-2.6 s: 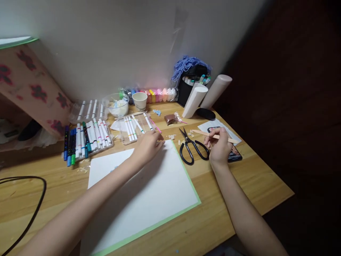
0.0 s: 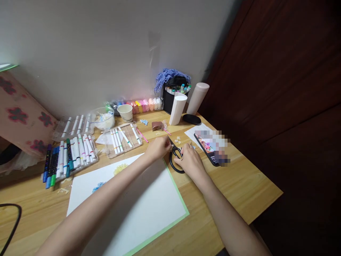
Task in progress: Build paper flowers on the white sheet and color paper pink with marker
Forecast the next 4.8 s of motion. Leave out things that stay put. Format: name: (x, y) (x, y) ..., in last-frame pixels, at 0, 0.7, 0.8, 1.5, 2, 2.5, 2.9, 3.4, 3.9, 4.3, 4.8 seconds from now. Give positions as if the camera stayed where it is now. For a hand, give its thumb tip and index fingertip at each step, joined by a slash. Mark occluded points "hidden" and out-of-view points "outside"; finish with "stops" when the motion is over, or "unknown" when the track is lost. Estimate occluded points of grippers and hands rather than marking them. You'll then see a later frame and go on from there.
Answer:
wooden craft stick: hidden (141, 170) (138, 170) (137, 172) (144, 168) (143, 179) (139, 179) (138, 180) (136, 180) (135, 178) (124, 167)
left hand: (170, 146)/(169, 146) (130, 178)/(129, 171) (128, 177)/(127, 169) (123, 173)/(125, 167) (122, 174)/(123, 168) (124, 177)/(125, 169) (120, 176)/(123, 170) (113, 166)/(116, 164) (105, 160)/(108, 162) (106, 161)/(110, 164) (108, 162)/(112, 164)
right hand: (178, 157)/(180, 153) (129, 177)/(139, 176) (126, 176)/(136, 175) (127, 178)/(133, 178) (141, 160)/(137, 161) (138, 168)/(140, 184) (134, 170)/(136, 185) (132, 172)/(135, 185) (131, 172)/(134, 185) (129, 169)/(133, 183) (111, 155)/(121, 171)

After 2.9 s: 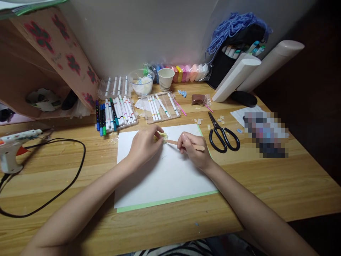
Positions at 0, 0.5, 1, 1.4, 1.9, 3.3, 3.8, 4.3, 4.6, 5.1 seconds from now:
wooden craft stick: (185, 145) (183, 145) (181, 145) (179, 143) (171, 130) (174, 137) (174, 135) (173, 135) (171, 133) (205, 127)
left hand: (160, 139)/(162, 134) (155, 128)/(157, 127) (145, 122)/(146, 125) (146, 123)/(148, 127) stops
right hand: (181, 135)/(180, 150) (179, 136)/(177, 150) (177, 137)/(176, 150) (175, 134)/(175, 148) (161, 115)/(165, 134) (167, 124)/(170, 141) (168, 122)/(170, 139) (167, 122)/(170, 139) (165, 119)/(168, 136) (204, 114)/(197, 129)

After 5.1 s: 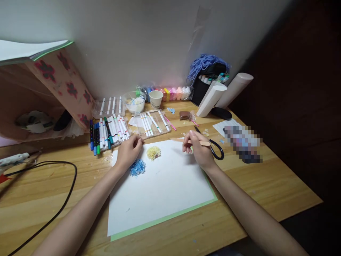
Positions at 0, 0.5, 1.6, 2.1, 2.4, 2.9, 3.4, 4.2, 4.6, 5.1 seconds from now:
wooden craft stick: (192, 142) (236, 129) (242, 130) (186, 157) (182, 161) (181, 160) (181, 160) (184, 161) (181, 160) (177, 158)
left hand: (140, 140)/(142, 144) (196, 135)/(194, 133) (199, 126)/(197, 127) (158, 162)/(158, 163) (158, 159)/(158, 158) (153, 156)/(153, 156) (158, 159)/(158, 159) (159, 158)/(158, 159) (157, 157)/(156, 158) (155, 155)/(153, 157)
right hand: (189, 131)/(185, 144) (249, 122)/(241, 129) (252, 125)/(245, 130) (185, 147)/(183, 160) (179, 152)/(178, 165) (179, 152)/(177, 165) (180, 153)/(177, 165) (183, 151)/(180, 165) (180, 151)/(177, 164) (175, 150)/(173, 163)

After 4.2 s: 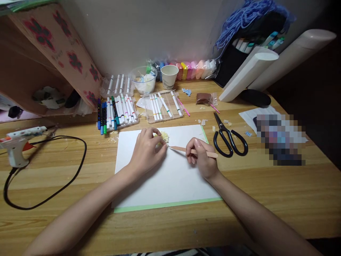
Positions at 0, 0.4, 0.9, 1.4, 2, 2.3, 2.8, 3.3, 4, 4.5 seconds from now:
wooden craft stick: (194, 151) (191, 150) (186, 147) (184, 147) (184, 147) (183, 147) (169, 143) (163, 135) (167, 131) (300, 125)
left hand: (165, 144)/(164, 145) (163, 142)/(162, 144) (161, 141)/(159, 143) (160, 141)/(158, 142) (151, 133)/(151, 135) (148, 131)/(149, 134) (143, 129)/(145, 134) (144, 129)/(146, 134) (143, 129)/(145, 134) (188, 122)/(183, 125)
right hand: (194, 139)/(188, 155) (191, 139)/(185, 154) (185, 137)/(181, 152) (182, 136)/(179, 150) (182, 138)/(178, 151) (180, 139)/(178, 152) (162, 133)/(169, 149) (148, 121)/(162, 142) (157, 116)/(167, 138) (313, 107)/(278, 123)

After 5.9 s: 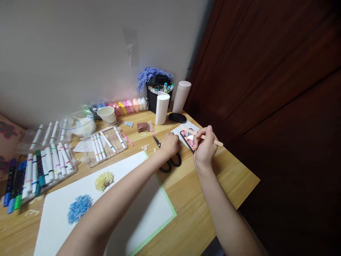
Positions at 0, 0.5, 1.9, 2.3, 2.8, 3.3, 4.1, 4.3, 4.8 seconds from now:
wooden craft stick: (203, 136) (167, 140) (159, 157) (159, 156) (161, 157) (161, 157) (162, 160) (162, 160) (163, 156)
small blue paper scrap: (170, 148) (158, 147) (148, 158) (149, 157) (150, 157) (149, 157) (150, 161) (148, 160) (149, 155)
left hand: (178, 143)/(179, 145) (155, 149)/(152, 148) (143, 160)/(141, 156) (142, 160)/(140, 156) (144, 164)/(145, 165) (142, 164)/(143, 166) (143, 164)/(143, 166) (142, 164)/(142, 166) (130, 164)/(131, 166)
right hand: (209, 125)/(199, 138) (164, 141)/(162, 142) (146, 162)/(152, 159) (147, 161)/(155, 159) (145, 161)/(158, 158) (145, 162)/(158, 159) (145, 162)/(158, 160) (144, 162)/(158, 159) (148, 158)/(161, 156)

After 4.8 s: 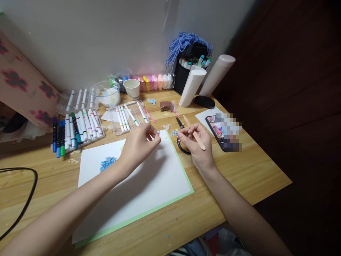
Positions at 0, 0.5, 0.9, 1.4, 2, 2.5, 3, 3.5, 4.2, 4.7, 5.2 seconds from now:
wooden craft stick: (194, 133) (185, 138) (169, 149) (151, 159) (149, 159) (147, 157) (155, 152) (152, 157) (149, 157) stops
small blue paper scrap: (175, 132) (169, 141) (166, 142) (162, 144) stops
left hand: (156, 136)/(157, 138) (167, 138)/(166, 142) (130, 148)/(130, 153) (125, 161)/(126, 162) (123, 160)/(122, 162) (126, 160)/(125, 162) (133, 161)/(134, 162) (127, 155)/(128, 157) (113, 148)/(114, 149) (106, 144)/(109, 150) (106, 145)/(109, 151)
right hand: (178, 133)/(190, 134) (169, 140)/(180, 139) (164, 144)/(161, 152) (147, 155)/(146, 159) (146, 156)/(145, 160) (143, 154)/(142, 159) (152, 148)/(152, 153) (148, 153)/(148, 159) (146, 154)/(145, 160) (148, 153)/(147, 159) (145, 156)/(144, 163)

